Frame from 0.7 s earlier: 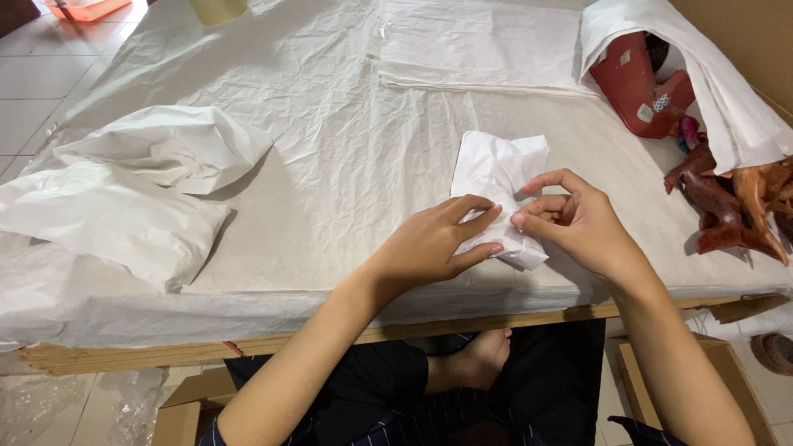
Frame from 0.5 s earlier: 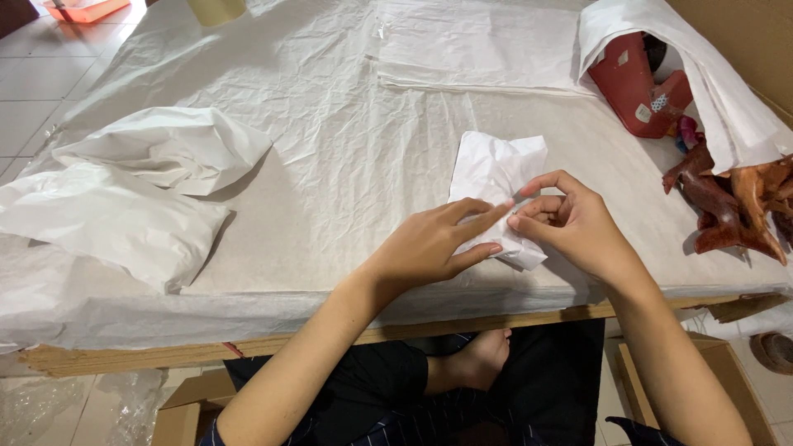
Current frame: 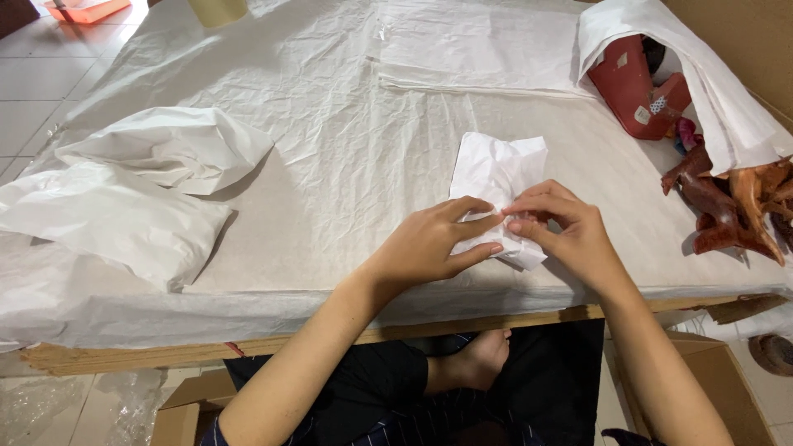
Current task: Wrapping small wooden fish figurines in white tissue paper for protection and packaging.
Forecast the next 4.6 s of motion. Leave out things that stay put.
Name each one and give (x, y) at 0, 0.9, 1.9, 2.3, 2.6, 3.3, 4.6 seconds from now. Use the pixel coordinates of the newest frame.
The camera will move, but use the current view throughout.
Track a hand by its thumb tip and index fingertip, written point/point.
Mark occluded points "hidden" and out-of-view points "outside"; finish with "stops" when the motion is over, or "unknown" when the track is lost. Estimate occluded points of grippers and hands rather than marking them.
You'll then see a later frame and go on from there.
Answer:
pinkish-white tissue-wrapped parcel: (498, 196) (500, 196) (511, 191) (516, 176) (452, 106) (253, 82) (241, 84)
left hand: (498, 251)/(502, 220) (499, 252)/(498, 218) (465, 219)/(470, 201) (386, 235)/(386, 172) (159, 193)/(131, 160) (231, 155)/(219, 116) (220, 180)/(223, 149)
right hand: (506, 228)/(506, 207) (502, 234)/(497, 226) (572, 207)/(582, 121) (552, 198)/(560, 140) (483, 165)/(493, 114) (318, 118)/(270, 84) (278, 133)/(267, 79)

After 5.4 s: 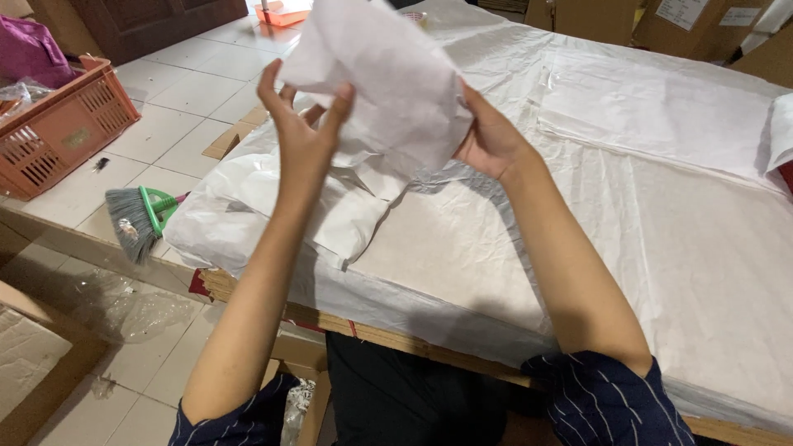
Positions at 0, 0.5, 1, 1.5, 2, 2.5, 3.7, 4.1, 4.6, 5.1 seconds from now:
pinkish-white tissue-wrapped parcel: (375, 84) (309, 121) (342, 130) (351, 129) (338, 128) (329, 97) (330, 150) (334, 150) (314, 147) (314, 147)
curved white tissue paper sheet: (782, 128) (782, 128) (782, 128) (782, 128) (782, 128) (782, 128) (782, 128) (782, 128) (782, 128) outside
left hand: (348, 89)/(290, 68) (275, 83)/(195, 107) (294, 107)/(281, 96) (356, 114)/(354, 86) (325, 106)/(279, 71) (291, 70)/(258, 28) (318, 126)/(313, 96) (335, 147)/(322, 113) (452, 175)/(457, 126) (592, 214)/(588, 184)
right hand: (455, 79)/(422, 89) (371, 121)/(374, 115) (384, 126)/(402, 100) (375, 146)/(377, 101) (369, 158)/(372, 110) (364, 139)/(382, 80) (359, 180)/(332, 150) (351, 191)/(338, 148) (639, 110)/(690, 98) outside

